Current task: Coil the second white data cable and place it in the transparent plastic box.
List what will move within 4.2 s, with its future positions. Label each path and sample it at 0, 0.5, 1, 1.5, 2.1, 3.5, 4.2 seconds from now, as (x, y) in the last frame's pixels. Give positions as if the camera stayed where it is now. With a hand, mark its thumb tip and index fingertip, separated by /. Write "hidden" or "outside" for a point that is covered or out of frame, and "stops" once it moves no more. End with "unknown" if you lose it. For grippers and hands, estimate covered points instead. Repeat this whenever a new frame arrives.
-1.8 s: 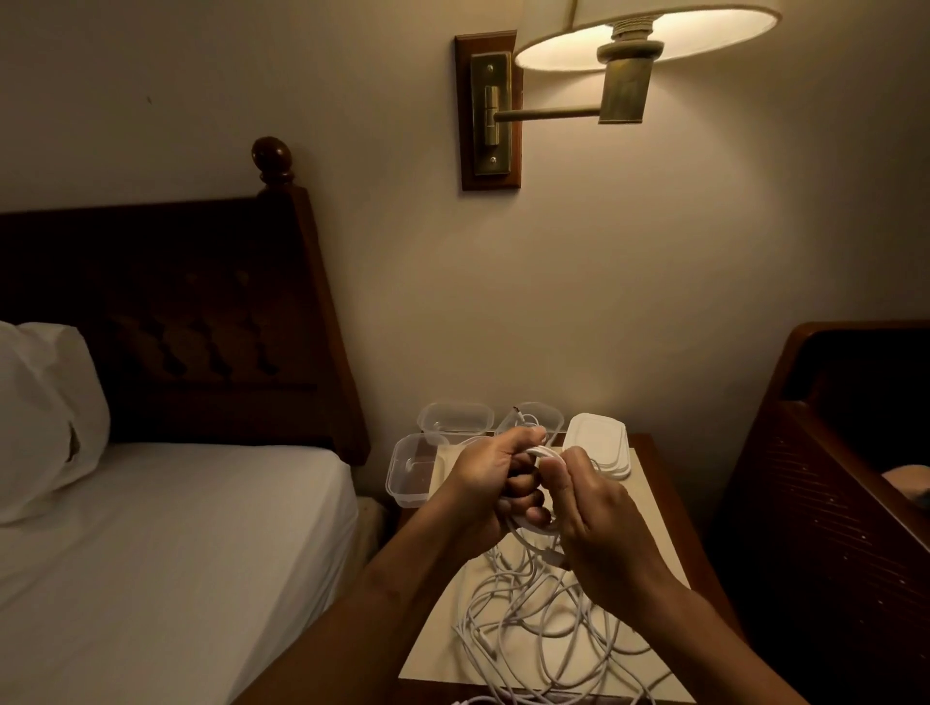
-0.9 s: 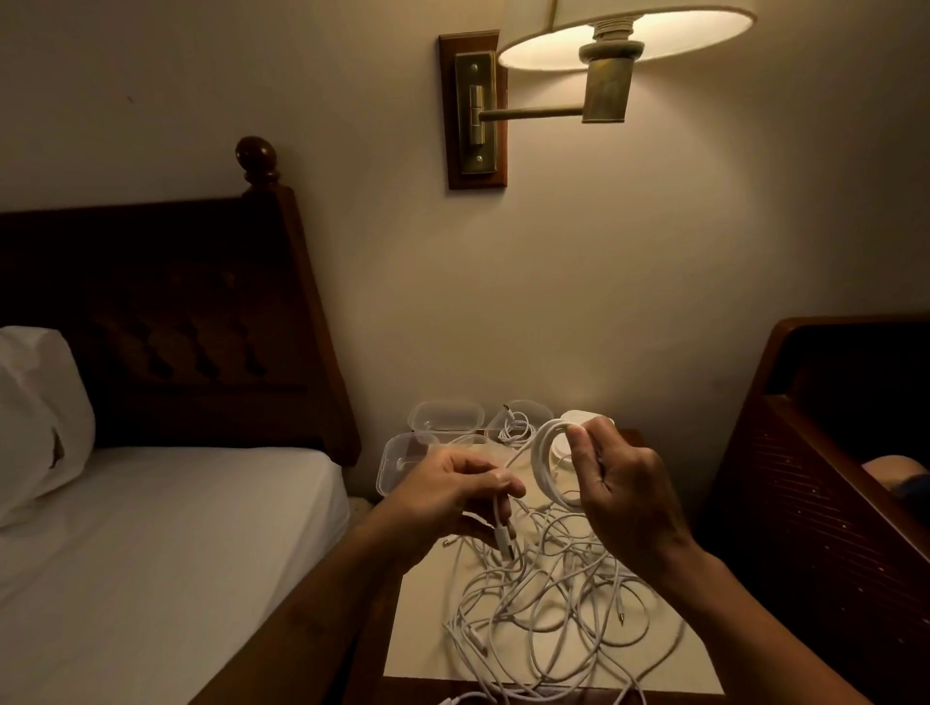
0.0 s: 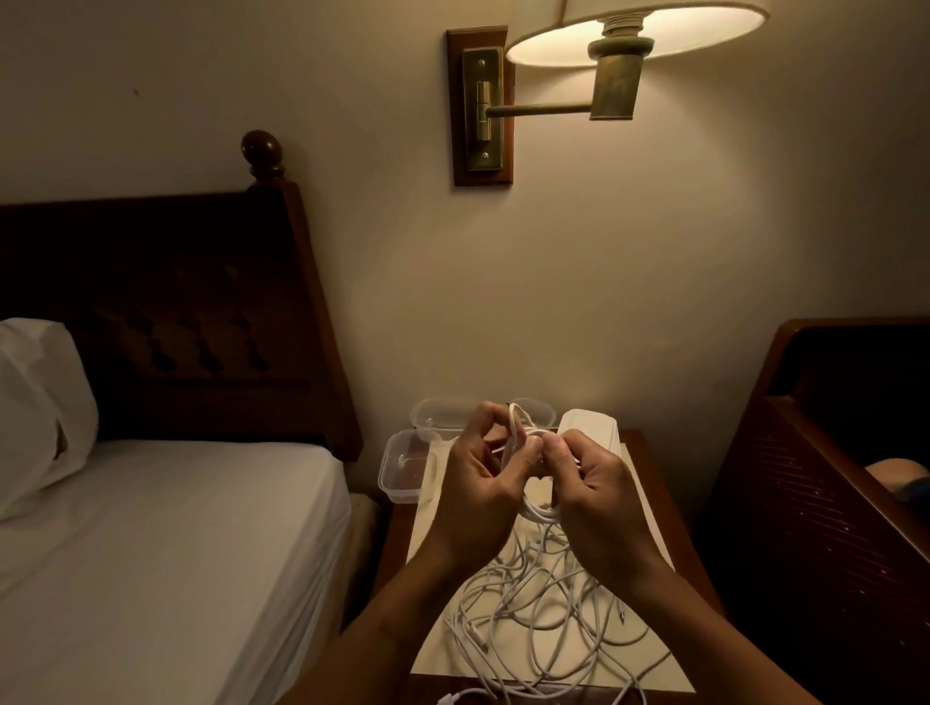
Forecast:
small coiled white data cable: (535, 468) (542, 462) (536, 473) (557, 451) (549, 450) (555, 457) (530, 480)
left hand: (536, 439)/(529, 433) (517, 466)/(514, 420) (538, 455)/(518, 424) (490, 455)/(498, 452) (525, 443)/(523, 440) (535, 481)/(562, 468) (482, 474)/(494, 490)
right hand: (549, 440)/(527, 455) (564, 422)/(542, 460) (553, 434)/(536, 466) (583, 419)/(575, 433) (573, 421)/(560, 433) (569, 414)/(552, 443) (566, 489)/(546, 445)

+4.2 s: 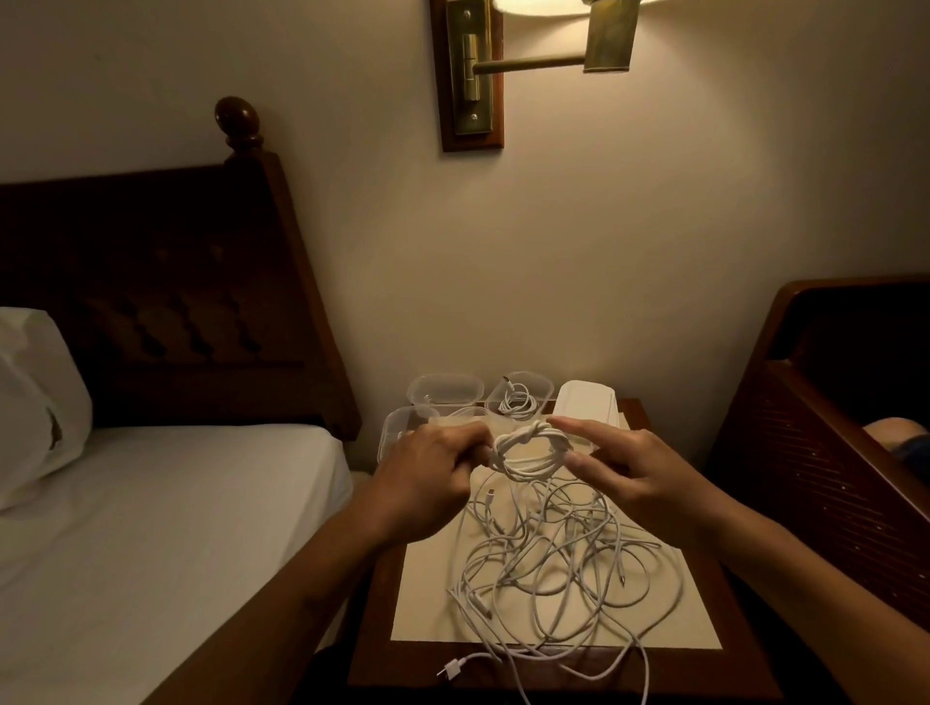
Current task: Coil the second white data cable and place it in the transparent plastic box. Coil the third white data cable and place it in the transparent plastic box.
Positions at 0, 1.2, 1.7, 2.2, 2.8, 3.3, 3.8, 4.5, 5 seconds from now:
small coiled white data cable: (529, 451) (526, 463) (505, 431) (475, 433) (466, 447) (464, 445) (478, 449) stops
long white data cable: hidden hidden hidden hidden hidden hidden hidden (535, 423) (549, 366)
tangle of white cables: (549, 564) (549, 564) (549, 564) (549, 564) (549, 564) (549, 564) (549, 564) (553, 542) (543, 512)
left hand: (480, 447)/(493, 462) (483, 456)/(500, 459) (432, 471)/(451, 467) (458, 521)/(437, 487) (458, 524)/(438, 488) (458, 523)/(437, 488) (456, 523)/(438, 488) (535, 425)/(542, 398) (557, 344)/(561, 362)
right hand: (565, 458)/(544, 415) (550, 457)/(539, 459) (525, 430)/(518, 442) (491, 422)/(492, 425) (483, 438)/(484, 433) (468, 444)/(477, 453) (483, 418)/(498, 428) (543, 398)/(536, 408) (529, 413)/(536, 402)

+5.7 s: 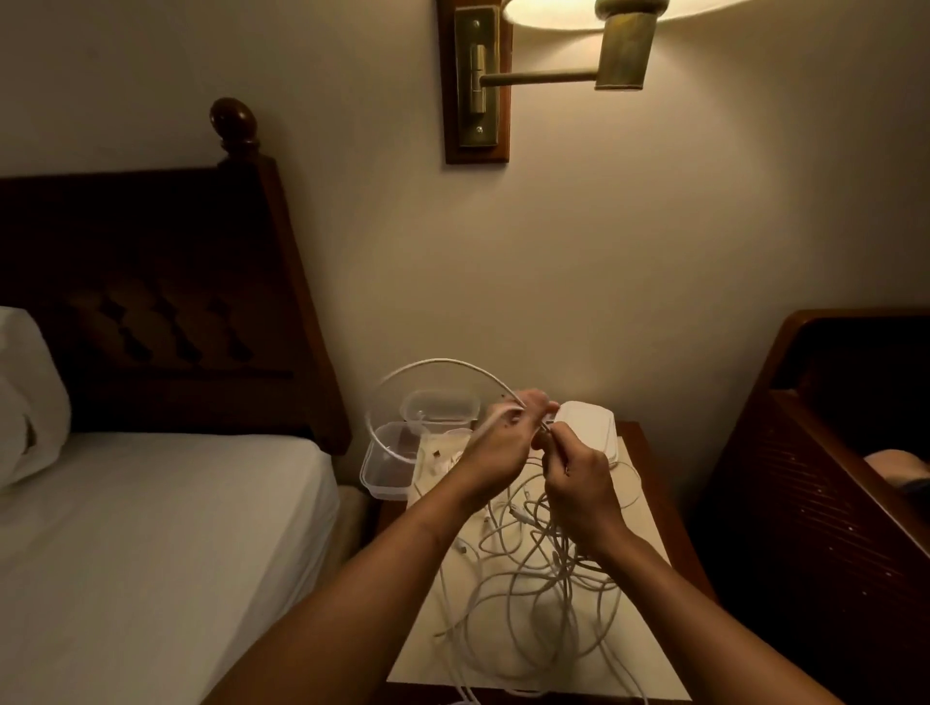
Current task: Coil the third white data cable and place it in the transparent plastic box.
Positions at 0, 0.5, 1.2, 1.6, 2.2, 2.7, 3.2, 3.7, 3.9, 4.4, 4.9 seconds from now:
long white data cable: (487, 400) (440, 307) (540, 407) (420, 397) (495, 397) (435, 426) (455, 415) (473, 428) (487, 437) (499, 432) (492, 397)
tangle of white cables: (541, 567) (537, 555) (533, 544) (550, 525) (540, 532) (548, 524) (547, 541) (558, 538) (556, 540) (559, 546) (548, 545)
left hand: (549, 402)/(558, 412) (479, 299)/(506, 340) (550, 435)/(548, 447) (484, 391)/(473, 417) (550, 433)/(539, 442) (474, 415)/(491, 437) (509, 423)/(521, 445) (523, 456)/(518, 474) (520, 489)/(519, 499) (495, 498)/(488, 524) (546, 449)/(542, 438)
right hand: (547, 442)/(532, 440) (572, 493)/(561, 506) (557, 471)/(554, 482) (567, 470)/(555, 477) (546, 480)/(543, 481) (560, 466)/(553, 453) (533, 488)/(524, 478) (541, 455)/(545, 457) (535, 458)/(540, 463) (597, 393)/(595, 396) (528, 392)/(528, 383)

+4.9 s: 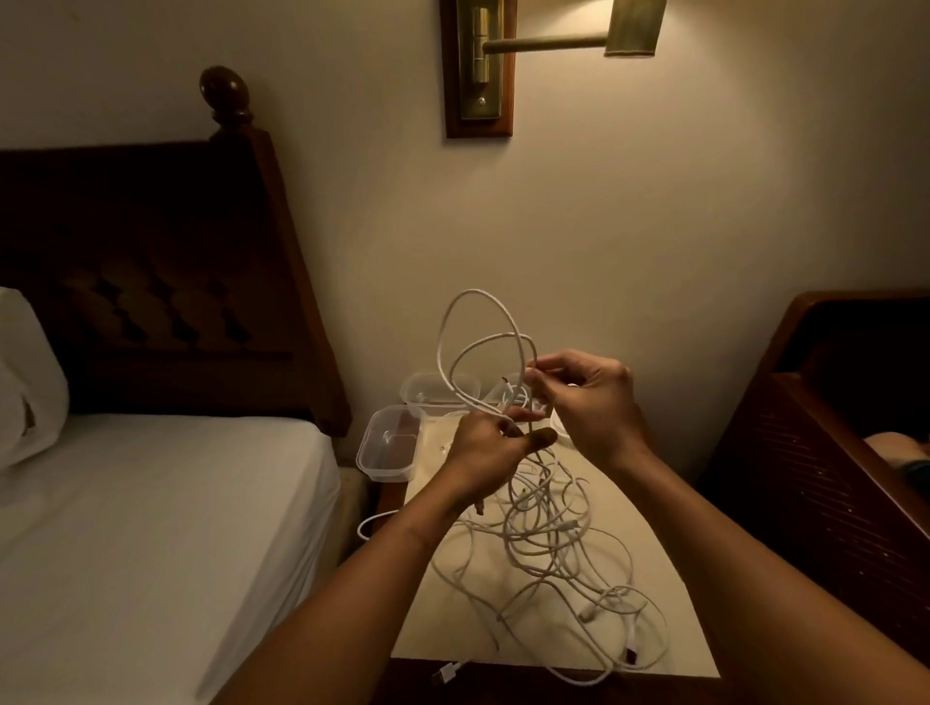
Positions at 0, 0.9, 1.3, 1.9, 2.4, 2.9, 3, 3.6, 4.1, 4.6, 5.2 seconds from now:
long white data cable: (494, 378) (408, 348) (416, 356) (480, 415) (445, 418) (425, 417) (427, 416) (421, 425) (411, 416) (474, 501) (525, 639)
tangle of white cables: (549, 526) (536, 527) (522, 526) (527, 511) (516, 516) (511, 512) (510, 512) (512, 523) (540, 550) stops
left hand: (548, 431)/(544, 420) (455, 338)/(469, 368) (468, 336)/(481, 367) (524, 454)/(530, 446) (523, 436)/(522, 442) (486, 406)/(500, 406) (496, 400)/(510, 399) (471, 420)/(480, 417) (466, 411)/(476, 407) (539, 511)/(545, 497) (550, 634)/(473, 693)
right hand: (531, 373)/(530, 364) (539, 475)/(530, 453) (501, 478)/(499, 459) (523, 434)/(519, 421) (519, 487)/(513, 467) (532, 497)/(523, 488) (515, 489)/(515, 489) (535, 531)/(524, 531) (538, 466)/(536, 431) (603, 436)/(574, 435) (637, 387)/(626, 392)

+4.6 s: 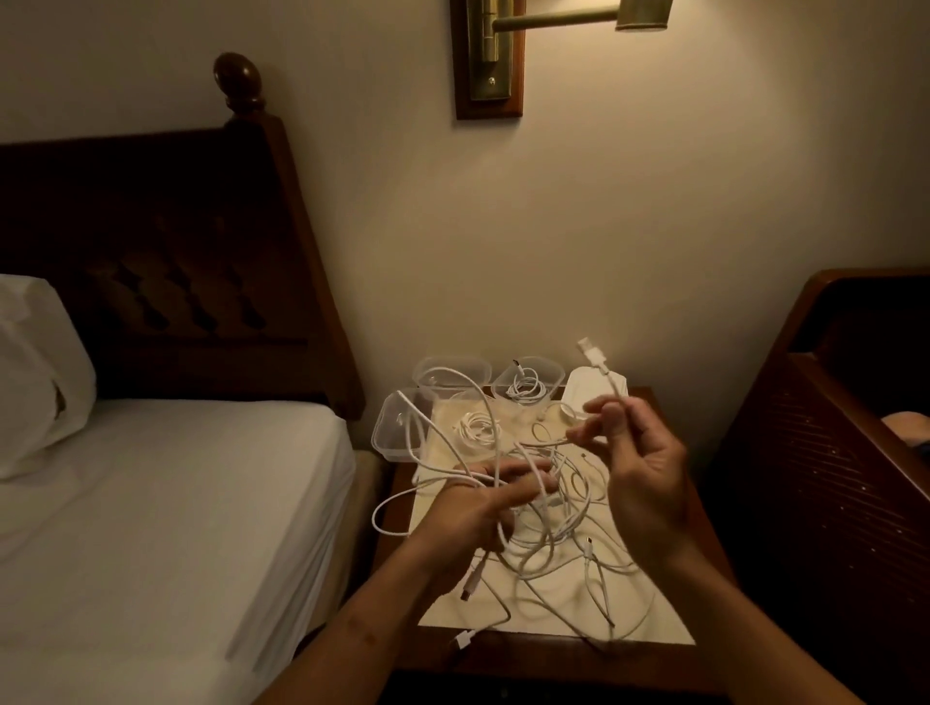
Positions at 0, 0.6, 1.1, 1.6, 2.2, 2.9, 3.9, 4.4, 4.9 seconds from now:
long white data cable: (487, 472) (536, 601) (566, 550) (516, 529) (509, 507) (555, 546) (513, 492) (521, 538) (541, 524)
left hand: (549, 482)/(555, 469) (560, 597)/(487, 654) (562, 418)/(571, 461) (515, 522)/(572, 568) (518, 425)/(571, 446) (561, 492)/(550, 540) (520, 412)/(589, 445) (560, 471)/(560, 532) (559, 448)/(627, 555)
right hand: (612, 409)/(584, 408) (646, 360)/(635, 366) (575, 428)/(559, 421) (584, 455)/(567, 451) (532, 512)/(521, 534) (519, 549)/(517, 542) (507, 552)/(490, 556) (529, 536)/(531, 524) (556, 470)/(556, 457)

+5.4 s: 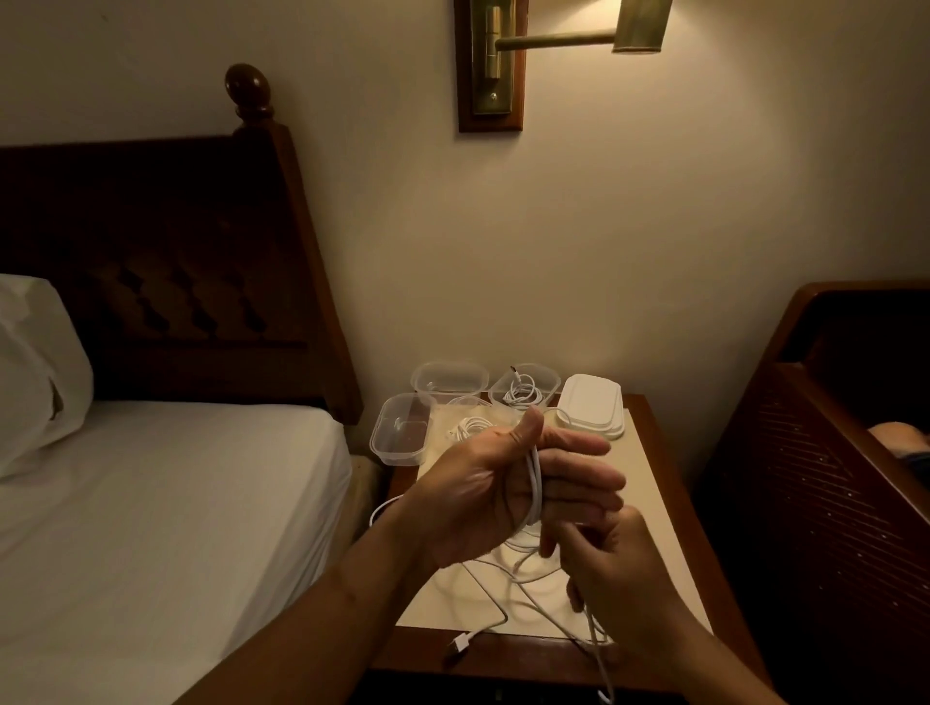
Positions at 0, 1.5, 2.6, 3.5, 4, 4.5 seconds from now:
long white data cable: (533, 487) (513, 473) (538, 495) (530, 499) (533, 487) (510, 442)
left hand: (544, 413)/(611, 455) (519, 400)/(568, 435) (564, 467)/(531, 519) (561, 451)/(537, 508) (549, 457)/(513, 518) (496, 366)/(530, 404)
right hand: (547, 515)/(533, 531) (531, 495)/(512, 508) (563, 455)/(545, 452) (532, 523)/(533, 530) (550, 470)/(544, 480) (519, 507)/(503, 500)

